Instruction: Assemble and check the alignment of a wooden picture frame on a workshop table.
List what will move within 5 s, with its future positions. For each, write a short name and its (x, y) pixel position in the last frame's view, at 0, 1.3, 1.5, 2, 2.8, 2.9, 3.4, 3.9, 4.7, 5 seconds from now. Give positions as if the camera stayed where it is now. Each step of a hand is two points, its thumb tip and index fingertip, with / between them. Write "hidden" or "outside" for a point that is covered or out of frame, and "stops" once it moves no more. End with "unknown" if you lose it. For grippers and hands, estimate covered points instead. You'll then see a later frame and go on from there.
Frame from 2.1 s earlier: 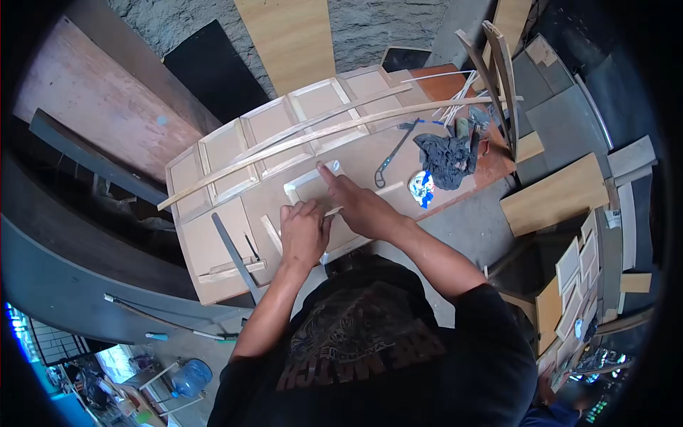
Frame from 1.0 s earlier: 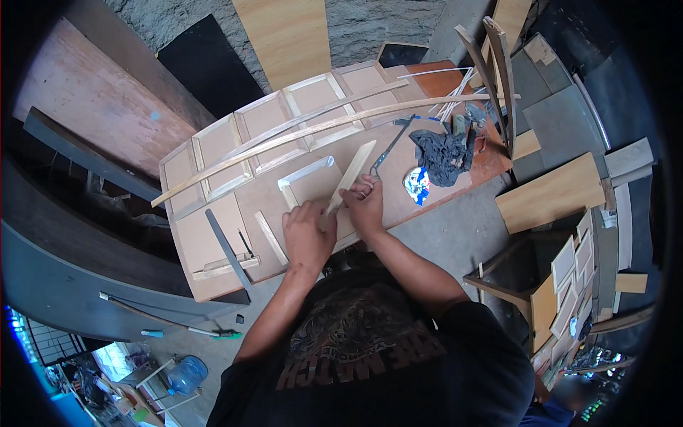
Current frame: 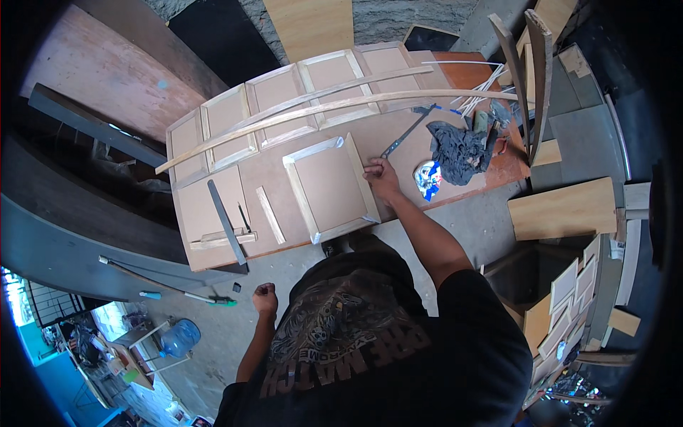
left hand: (272, 282)/(272, 284) (273, 284)/(272, 284) (273, 285)/(273, 285) (275, 283)/(274, 282) (275, 282)/(274, 281) (275, 282)/(274, 281) (273, 280)/(272, 279) (280, 268)/(277, 266) (302, 227)/(298, 214) (304, 228)/(301, 215)

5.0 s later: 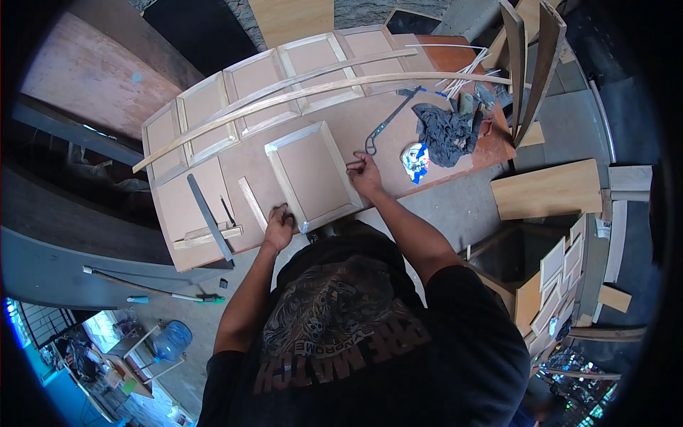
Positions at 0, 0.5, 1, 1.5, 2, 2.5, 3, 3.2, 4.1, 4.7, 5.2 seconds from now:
left hand: (290, 218)/(286, 205) (292, 217)/(288, 204) (293, 216)/(288, 203) (293, 217)/(288, 203) (295, 214)/(292, 205) (295, 216)/(289, 203) (297, 212)/(285, 198) (297, 211)/(285, 197) (298, 168)/(292, 153) (310, 137)/(311, 130) (307, 141)/(306, 126)
right hand: (348, 171)/(355, 154) (348, 170)/(354, 154) (348, 171)/(354, 154) (348, 174)/(354, 155) (348, 176)/(353, 155) (353, 178)/(356, 157) (337, 172)/(346, 153) (334, 169)/(345, 149) stops

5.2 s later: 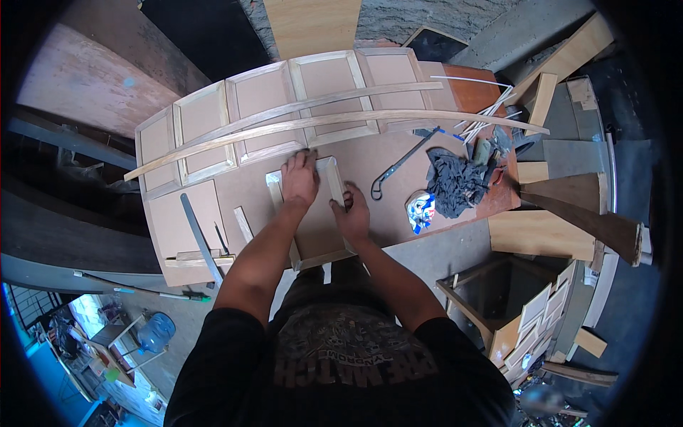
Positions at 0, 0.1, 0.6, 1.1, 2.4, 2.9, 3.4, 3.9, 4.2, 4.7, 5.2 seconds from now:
left hand: (313, 173)/(314, 155) (311, 183)/(308, 161) (285, 235)/(280, 224) (280, 241)/(275, 228) (333, 258)/(334, 238) (333, 256)/(335, 238) (333, 256)/(335, 238) (333, 255)/(336, 238) (327, 248)/(323, 232) (284, 227)/(280, 219) (282, 228)/(285, 222)
right hand: (335, 202)/(348, 183) (340, 203)/(354, 186) (359, 229)/(366, 218) (358, 239)/(366, 222) (339, 225)/(357, 194) (340, 226)/(356, 195) (340, 225)/(356, 194) (340, 226)/(357, 194) (343, 224)/(362, 196) (345, 220)/(363, 198) (347, 218)/(364, 193)

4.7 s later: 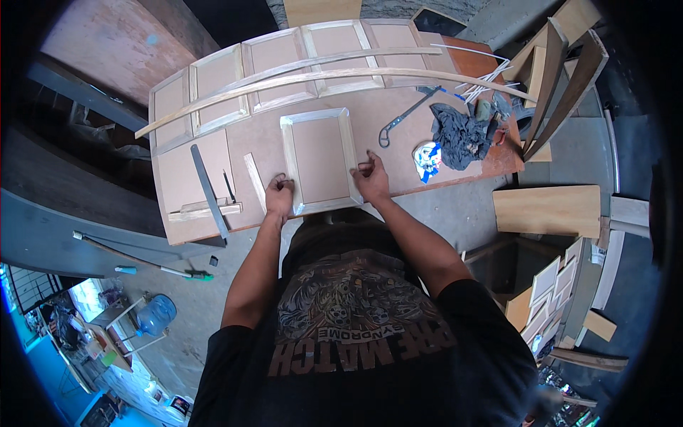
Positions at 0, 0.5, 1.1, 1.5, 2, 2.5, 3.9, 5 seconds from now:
wooden picture frame with backing board: (321, 161) (322, 160) (309, 112) (313, 133) (321, 169) stops
short mitred wooden strip: (352, 156) (354, 154) (351, 108) (351, 127) (353, 163) stops
left hand: (291, 181)/(287, 175) (289, 180)/(292, 175) (272, 142)/(275, 135) (278, 161)/(281, 153) (292, 188)/(293, 182) (324, 200)/(317, 189) (342, 216)/(342, 201) (283, 187)/(274, 178)
right hand: (352, 172)/(370, 152) (354, 169)/(371, 147) (353, 133)/(371, 106) (353, 150)/(371, 125) (352, 178)/(368, 156) (352, 175)/(368, 155) (345, 180)/(367, 156) (360, 179)/(378, 162)

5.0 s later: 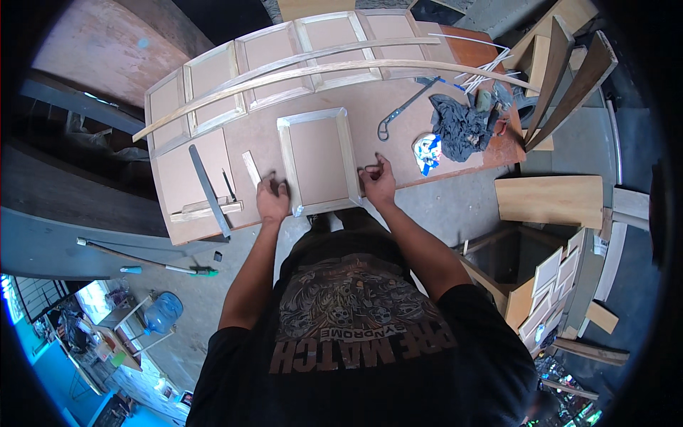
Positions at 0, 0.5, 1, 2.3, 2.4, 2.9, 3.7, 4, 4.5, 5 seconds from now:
left hand: (283, 183)/(274, 174) (288, 193)/(288, 185) (298, 188)/(289, 178) (295, 190)/(284, 178) (291, 187)/(281, 176) (311, 133)/(311, 114) (327, 124)/(331, 116) (329, 125)/(332, 116) (326, 124)/(330, 108) (328, 127)/(330, 108)
right hand: (360, 172)/(377, 155) (356, 177)/(369, 156) (347, 178)/(365, 153) (351, 172)/(368, 155) (355, 169)/(371, 154) (345, 159)/(361, 138) (345, 158)/(358, 140) (344, 161)/(352, 144) stops

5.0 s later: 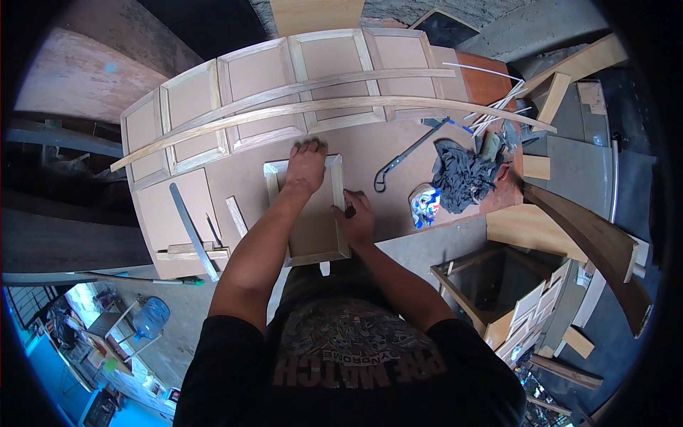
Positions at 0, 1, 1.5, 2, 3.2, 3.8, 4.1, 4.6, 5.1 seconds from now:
wooden picture frame with backing board: (308, 211) (308, 211) (308, 211) (308, 211) (308, 211) (308, 211) (308, 208) (309, 204) (297, 179)
short mitred wooden strip: (340, 205) (340, 205) (340, 205) (340, 205) (340, 205) (340, 205) (342, 201) (348, 196) (345, 172)
left hand: (320, 168)/(323, 146) (320, 166)/(325, 148) (299, 187)/(285, 162) (287, 226)/(265, 206) (287, 230)/(270, 208) (282, 235)/(275, 225) (282, 225)/(278, 220) (277, 226)/(278, 221) (263, 209)/(266, 201)
right hand: (336, 209)/(344, 191) (334, 209)/(344, 192) (339, 210)/(352, 190) (343, 201)/(355, 177) (337, 181)/(343, 152) (353, 228)/(370, 205) (343, 219)/(361, 196) (347, 214)/(364, 185) (344, 198)/(364, 165)

